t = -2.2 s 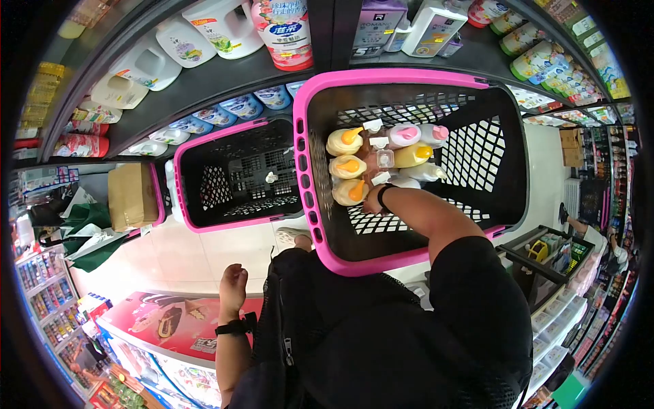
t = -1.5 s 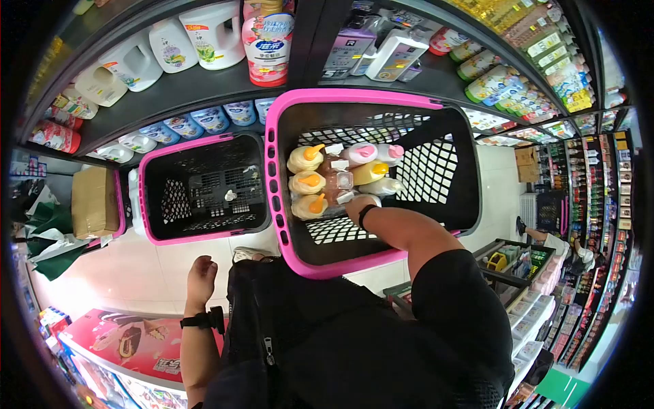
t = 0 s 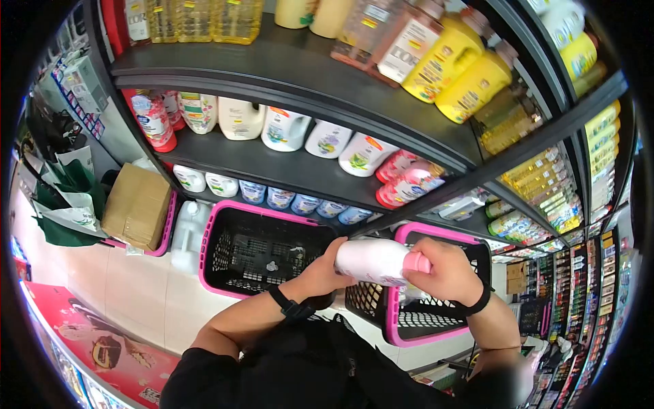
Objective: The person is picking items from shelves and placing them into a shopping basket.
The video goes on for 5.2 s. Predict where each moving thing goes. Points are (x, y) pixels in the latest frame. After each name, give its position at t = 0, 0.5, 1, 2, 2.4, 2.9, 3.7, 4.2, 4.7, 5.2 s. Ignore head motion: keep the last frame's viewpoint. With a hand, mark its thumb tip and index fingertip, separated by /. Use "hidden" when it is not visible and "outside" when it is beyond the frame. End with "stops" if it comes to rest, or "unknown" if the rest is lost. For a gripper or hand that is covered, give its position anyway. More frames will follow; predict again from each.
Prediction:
white bottle with pink pump: (376, 262) (271, 170) (232, 139) stops
white bottle with pink pump: (431, 269) (431, 269) (431, 269) (431, 269) (431, 269) (431, 269) (431, 269) (429, 266) (455, 272) (508, 276)
left hand: (354, 279)/(346, 238) (274, 196)/(244, 163) (243, 162)/(213, 140) (238, 160)/(221, 143) (216, 200)/(206, 189) (231, 321)/(226, 321) (244, 386)/(238, 385) (273, 367)/(260, 363) (268, 353)/(256, 349) (401, 300)/(400, 282)
right hand: (408, 274)/(417, 256) (280, 168)/(287, 154) (227, 120)/(235, 113) (221, 114)/(232, 111) (314, 243)/(322, 214) (445, 293)/(447, 285) (426, 294)/(426, 287) (428, 271)/(433, 263) (462, 268)/(465, 267) (521, 272)/(525, 265)

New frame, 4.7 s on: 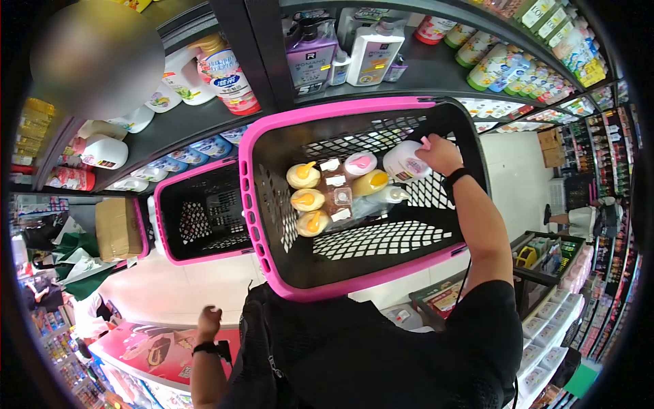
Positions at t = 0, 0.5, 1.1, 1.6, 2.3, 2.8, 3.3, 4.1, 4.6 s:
white bottle with pink pump: (407, 161) (335, 198) (86, 231) (68, 197) (77, 175) (92, 163) (87, 167) stops
left hand: (219, 310)/(214, 307) (231, 246)/(222, 221) (130, 236)/(132, 217) (93, 195)/(90, 193) (103, 176)/(97, 176) (111, 175)/(102, 172) (174, 266)/(174, 264) (215, 268)/(213, 261) (213, 334)/(209, 331)
right hand: (421, 152)/(430, 148) (427, 162)/(453, 129) (73, 232)/(69, 213) (59, 195)/(62, 179) (67, 167)/(72, 157) (81, 222)/(79, 205) (170, 259)/(174, 243) (396, 188)/(403, 173) (396, 196)/(400, 186)

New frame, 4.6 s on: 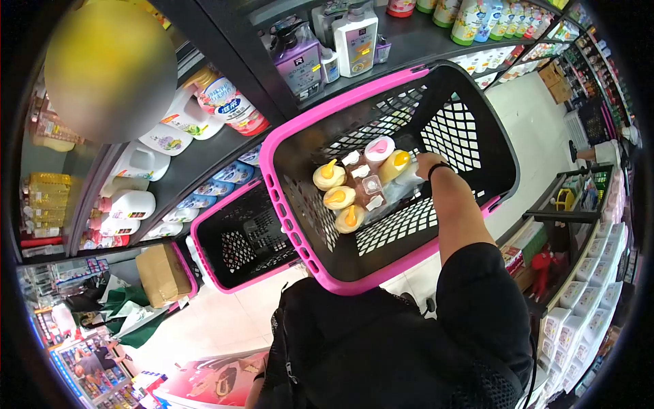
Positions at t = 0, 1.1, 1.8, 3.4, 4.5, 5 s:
white bottle with silver pump: (412, 172) (205, 256) (142, 200) (147, 186) stops
left hand: (277, 351)/(273, 349) (233, 271)/(219, 234) (159, 203)/(158, 200) (191, 235)/(194, 232) (278, 334)/(281, 338) (254, 270)/(250, 266)
right hand: (422, 170)/(422, 160) (178, 278)/(172, 252) (120, 207)/(123, 190) (203, 249)/(203, 233) (397, 165)/(399, 154) (402, 173)/(409, 159)

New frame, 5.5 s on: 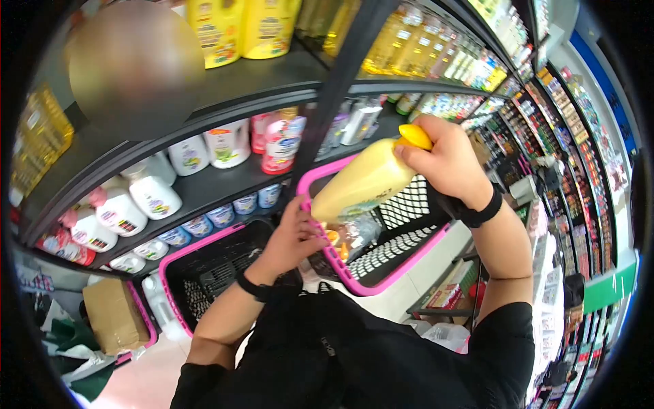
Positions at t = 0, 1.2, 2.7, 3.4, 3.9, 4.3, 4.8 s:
yellow pump bottle: (365, 180) (195, 175) stops
pink pump bottle: hidden hidden (356, 204) (353, 209) (358, 211) (385, 194) (361, 202)
left hand: (323, 241)/(305, 197) (205, 193)/(197, 193) (250, 356)/(245, 359) (267, 374)/(258, 375) (278, 364)/(268, 366) (248, 328)/(244, 328) (322, 255)/(305, 223)
right hand: (400, 151)/(413, 143) (181, 154)/(185, 142) (367, 201)/(362, 188) (357, 206)/(361, 199) (368, 204)/(373, 201) (397, 187)/(402, 183) (399, 184)/(408, 174)

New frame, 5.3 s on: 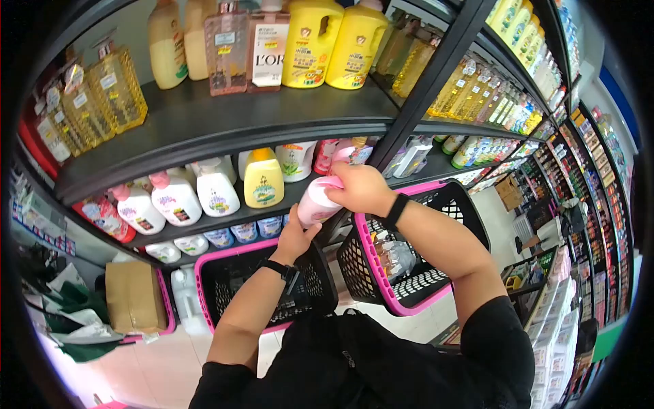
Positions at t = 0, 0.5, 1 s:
pink pump bottle: (320, 200) (310, 174) (306, 175)
left hand: (319, 227)/(297, 204) (314, 198)/(292, 185) (309, 196)/(293, 189)
right hand: (331, 191)/(339, 178) (315, 159)/(324, 153) (310, 150)/(313, 142)

